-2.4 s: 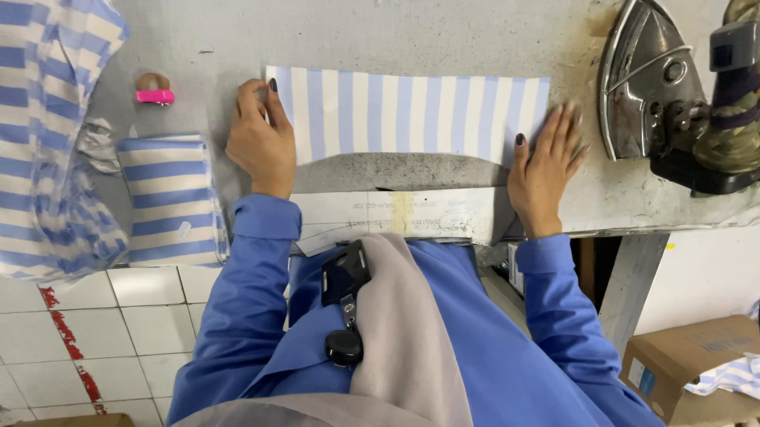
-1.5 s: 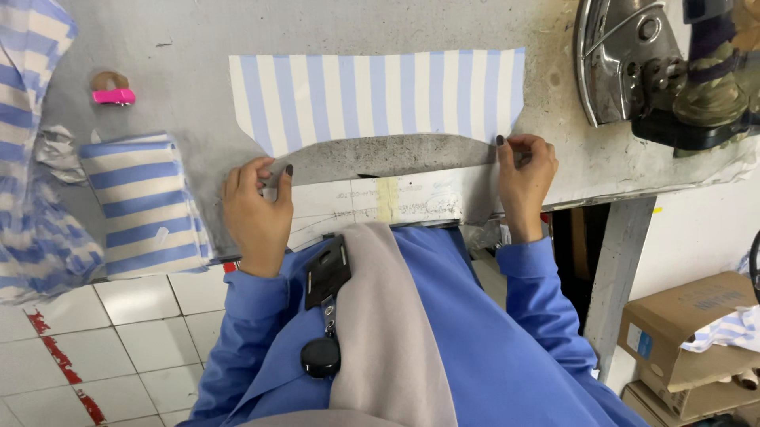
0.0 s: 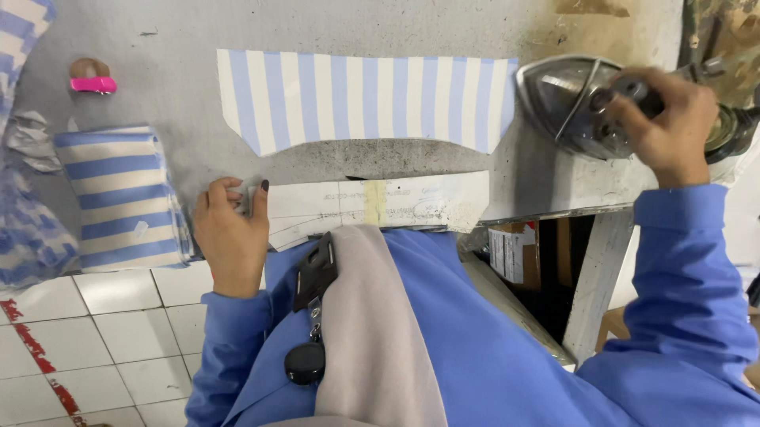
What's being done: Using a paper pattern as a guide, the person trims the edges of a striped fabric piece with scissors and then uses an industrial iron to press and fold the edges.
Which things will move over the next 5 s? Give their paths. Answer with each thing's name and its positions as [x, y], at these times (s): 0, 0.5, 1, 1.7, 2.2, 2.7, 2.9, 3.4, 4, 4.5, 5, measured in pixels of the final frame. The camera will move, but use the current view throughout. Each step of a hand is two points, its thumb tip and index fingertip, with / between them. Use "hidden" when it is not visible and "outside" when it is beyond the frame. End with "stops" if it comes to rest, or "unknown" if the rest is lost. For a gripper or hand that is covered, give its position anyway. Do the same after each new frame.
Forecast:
white paper pattern: [375, 202] [376, 200] [378, 201] [387, 99] [383, 99] stops
industrial steam iron: [600, 107] [617, 82] stops
left hand: [260, 191]/[239, 185] [275, 208]/[247, 200] [252, 198]/[233, 203] [249, 102]/[216, 109] [250, 99]/[219, 103] [251, 97]/[226, 101] [252, 96]/[227, 100] [254, 102]/[226, 107] stops
right hand: [619, 94]/[618, 77] [514, 141]/[506, 100] [502, 183]/[510, 175] [504, 105]/[510, 90] [490, 98]/[502, 105] [503, 106]/[515, 109] [504, 107]/[517, 110] [503, 109]/[511, 118] [502, 110]/[513, 108] [504, 118]/[512, 111] [495, 121]/[504, 96]

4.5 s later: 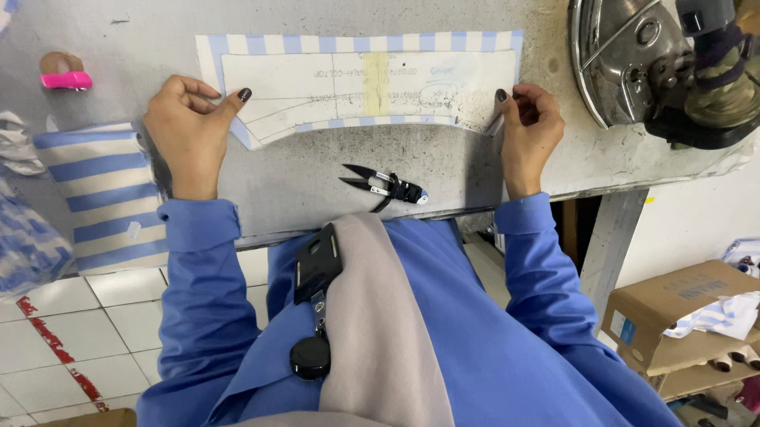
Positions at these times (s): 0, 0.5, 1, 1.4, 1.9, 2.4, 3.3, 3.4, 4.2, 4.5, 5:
black thread snips: [385, 184] [385, 184] [385, 184] [385, 184] [385, 184] [385, 184] [386, 177] [394, 173] [469, 176] [489, 156] [456, 156]
left hand: [244, 91]/[215, 97] [243, 90]/[214, 96] [209, 108]/[196, 100] [212, 102]/[211, 108] [212, 97]/[210, 107] [242, 106]/[221, 87] [216, 95]/[195, 85] [217, 94]/[196, 82] [376, 129]/[390, 118] [421, 139]/[429, 117] [429, 141]/[440, 120]
right hand: [506, 97]/[515, 90] [496, 101]/[506, 74] [507, 102]/[525, 74] [506, 109]/[518, 77] [507, 112]/[520, 79] [478, 124]/[482, 94] [384, 187]/[394, 162] [388, 188]/[398, 166] [457, 176]/[442, 171] [516, 147]/[470, 144] [466, 143]/[440, 170]

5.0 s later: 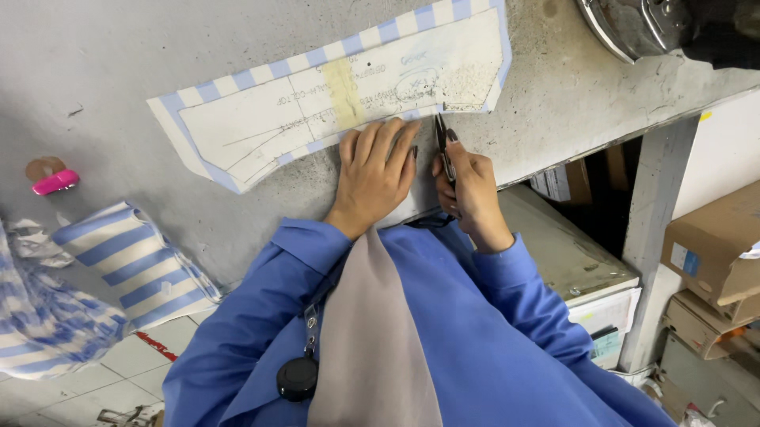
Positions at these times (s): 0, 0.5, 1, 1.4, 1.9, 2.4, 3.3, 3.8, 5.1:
industrial steam iron: [647, 21] [647, 21] [647, 21] [647, 21] [647, 21] [647, 21] [647, 21] [647, 21] outside
black thread snips: [446, 152] [443, 146] [446, 144] [409, 170] [313, 189] [309, 180] [328, 190] [361, 200] [361, 200]
left hand: [410, 149]/[416, 124] [418, 149]/[429, 118] [419, 153]/[428, 123] [317, 179]/[324, 162] [266, 190]/[262, 163] [262, 188]/[261, 160] [256, 188]/[252, 159] [235, 181]/[238, 162] [387, 112]/[377, 112]
right hand: [453, 138]/[431, 172] [447, 129]/[432, 169] [445, 128]/[433, 165] [398, 171]/[385, 194] [302, 187]/[303, 226] [294, 184]/[295, 218] [306, 197]/[316, 219] [428, 121]/[422, 116] outside

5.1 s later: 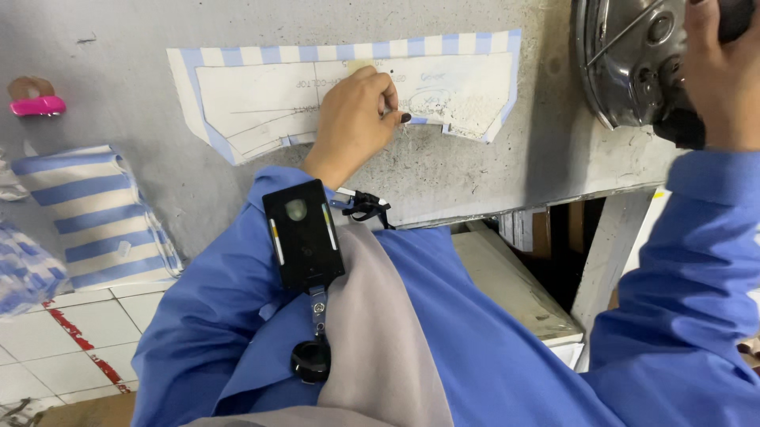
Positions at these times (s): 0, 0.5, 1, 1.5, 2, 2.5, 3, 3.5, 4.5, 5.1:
industrial steam iron: [641, 59] [505, 148] [458, 126] [505, 115] [435, 136] [455, 117] [404, 137] [424, 118] [333, 95] [622, 32]
left hand: [401, 115]/[392, 113] [399, 111]/[393, 113] [352, 142]/[333, 124] [350, 123]/[331, 124] [309, 112]/[313, 109] [302, 133]/[295, 136] [269, 124]/[274, 125] [287, 136]/[274, 137] [175, 149]/[175, 123] [249, 147]/[234, 124]
right hand: outside [500, 209]/[495, 168] [424, 170]/[451, 134] [492, 135]/[509, 109] [392, 186]/[422, 159] [430, 158]/[450, 128] [354, 191]/[383, 161] [384, 162]/[409, 130] [253, 129]/[286, 93] outside

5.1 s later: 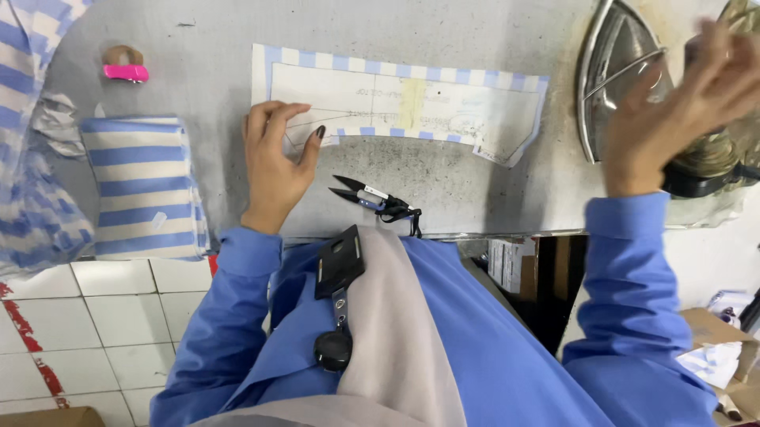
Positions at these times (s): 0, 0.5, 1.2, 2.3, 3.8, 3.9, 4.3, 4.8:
white paper pattern: [408, 103] [413, 87] [366, 220] [393, 205] stops
blue-and-white striped fabric piece: hidden hidden outside outside outside outside outside [34, 243]
left hand: [314, 132]/[307, 109] [297, 153]/[284, 123] outside outside outside outside outside outside
right hand: [671, 58]/[705, 24] [441, 89]/[464, 74] [412, 210]/[389, 163] [190, 177]/[178, 173] outside outside outside [89, 422]/outside

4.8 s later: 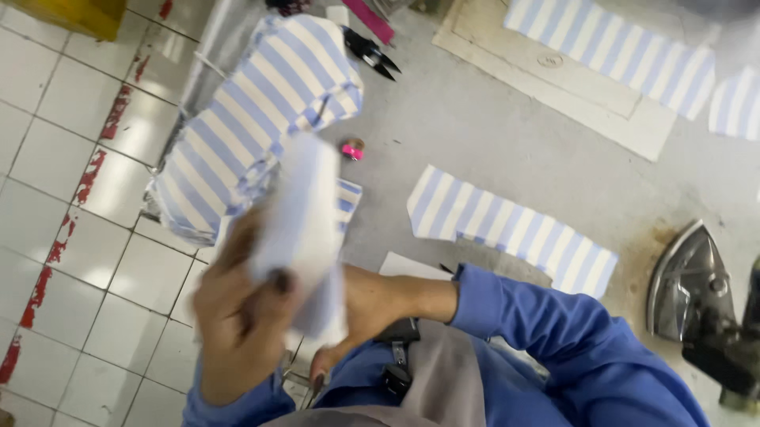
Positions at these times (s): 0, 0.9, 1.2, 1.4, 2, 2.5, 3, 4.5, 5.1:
blue-and-white striped fabric piece: [514, 228] [514, 228] [514, 228] [515, 227] [515, 226] [506, 277] [466, 248] hidden hidden
blue-and-white striped fabric piece: [303, 231] [532, 291] [542, 259] [542, 232] [516, 226] [504, 277] [468, 244] [292, 217] [292, 217]
blue-and-white striped fabric piece: [243, 119] [243, 119] [243, 119] [243, 119] [243, 119] [243, 119] [243, 119] [281, 118] [427, 44]
left hand: [259, 303]/[273, 273] [444, 251]/[441, 248] [439, 210]/[438, 212] [443, 176]/[444, 173] [442, 201]/[447, 184] [506, 310]/[497, 255] [434, 292]/[433, 270] [252, 150]/[259, 134] [274, 145]/[252, 114]
right hand: [316, 356]/[270, 292] [630, 322]/[613, 302] [642, 306]/[641, 303] [620, 277]/[623, 287] [536, 228]/[550, 209] [517, 288]/[526, 282] [507, 259]/[495, 255] [306, 150]/[291, 149] [618, 11]/outside

